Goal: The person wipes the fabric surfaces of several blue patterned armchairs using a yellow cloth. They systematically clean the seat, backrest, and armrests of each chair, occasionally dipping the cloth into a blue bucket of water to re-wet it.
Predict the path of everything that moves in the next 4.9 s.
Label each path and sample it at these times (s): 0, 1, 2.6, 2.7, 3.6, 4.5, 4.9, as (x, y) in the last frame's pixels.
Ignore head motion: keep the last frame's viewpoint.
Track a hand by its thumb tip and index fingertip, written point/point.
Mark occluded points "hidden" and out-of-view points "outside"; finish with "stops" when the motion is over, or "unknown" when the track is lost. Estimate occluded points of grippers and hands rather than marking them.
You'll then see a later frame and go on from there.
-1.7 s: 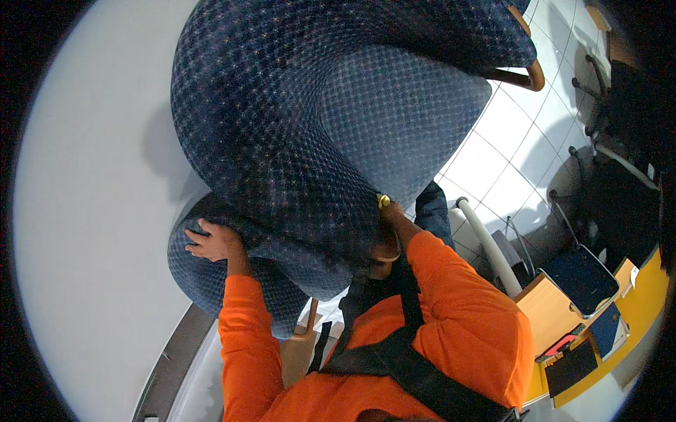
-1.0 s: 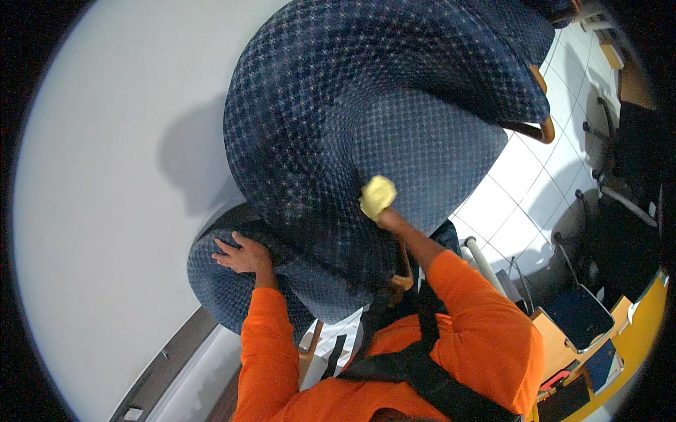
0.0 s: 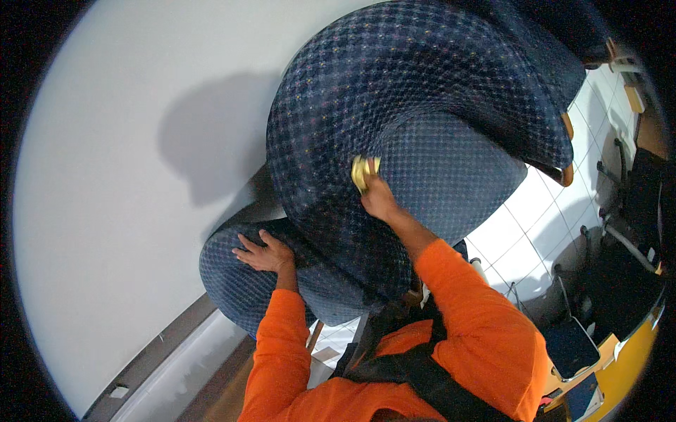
yellow cleaning cloth: (363, 171) (402, 156) (399, 188) (403, 180) (412, 115) (417, 192) (384, 182)
right hand: (369, 188)/(364, 173) (430, 161)/(415, 146) (408, 165)/(405, 165) (415, 161)/(411, 161) (380, 131)/(391, 113) (433, 179)/(430, 168) (381, 211)/(379, 197)

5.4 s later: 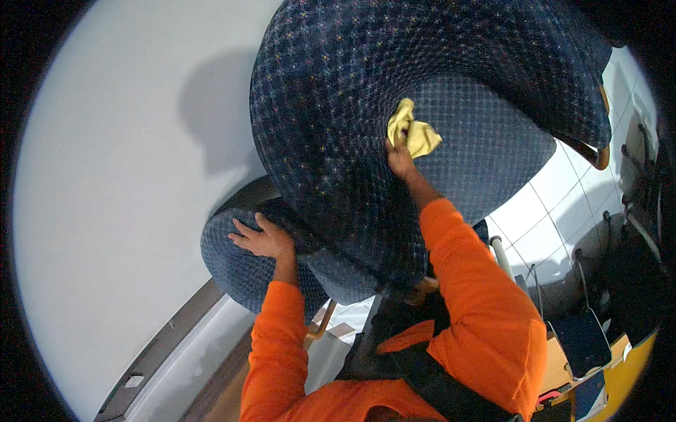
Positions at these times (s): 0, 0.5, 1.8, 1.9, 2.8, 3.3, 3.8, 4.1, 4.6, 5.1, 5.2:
yellow cleaning cloth: (413, 132) (446, 61) (371, 205) (389, 123) (480, 85) outside (279, 115) (361, 213) (446, 68) outside (322, 19)
right hand: (385, 143)/(392, 132) (445, 72)/(449, 56) (371, 182)/(370, 181) (404, 69)/(389, 75) (558, 34)/(519, 9) outside (307, 190)/(286, 182) (403, 272)/(385, 266) (481, 44)/(454, 37) (298, 40)/(286, 18) (291, 108)/(271, 88)

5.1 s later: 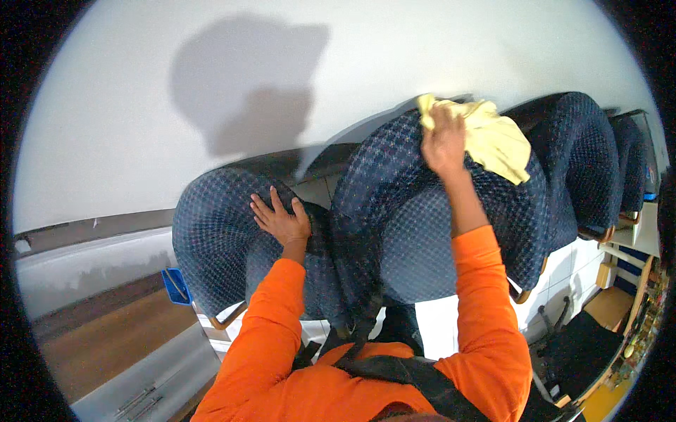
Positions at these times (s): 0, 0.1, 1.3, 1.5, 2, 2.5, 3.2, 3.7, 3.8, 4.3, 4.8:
yellow cleaning cloth: (486, 137) (450, 134) (465, 133) (465, 140) (474, 144) (528, 218) (481, 263) (470, 198) (477, 235) (442, 207) (429, 193)
left hand: (295, 200)/(271, 188) (295, 199)/(272, 188) (292, 200)/(269, 187) (289, 200)/(267, 188) (283, 198)/(261, 187) (278, 196)/(257, 185) (274, 193)/(253, 183) stops
right hand: (426, 127)/(432, 108) (386, 157)/(385, 134) (507, 124)/(516, 106) (511, 132)/(535, 117) (467, 156)/(467, 130) (527, 228)/(542, 218) (496, 285)/(497, 274) (466, 207)/(467, 200) (493, 245)/(494, 233) (458, 210)/(455, 203) (416, 187)/(417, 187)

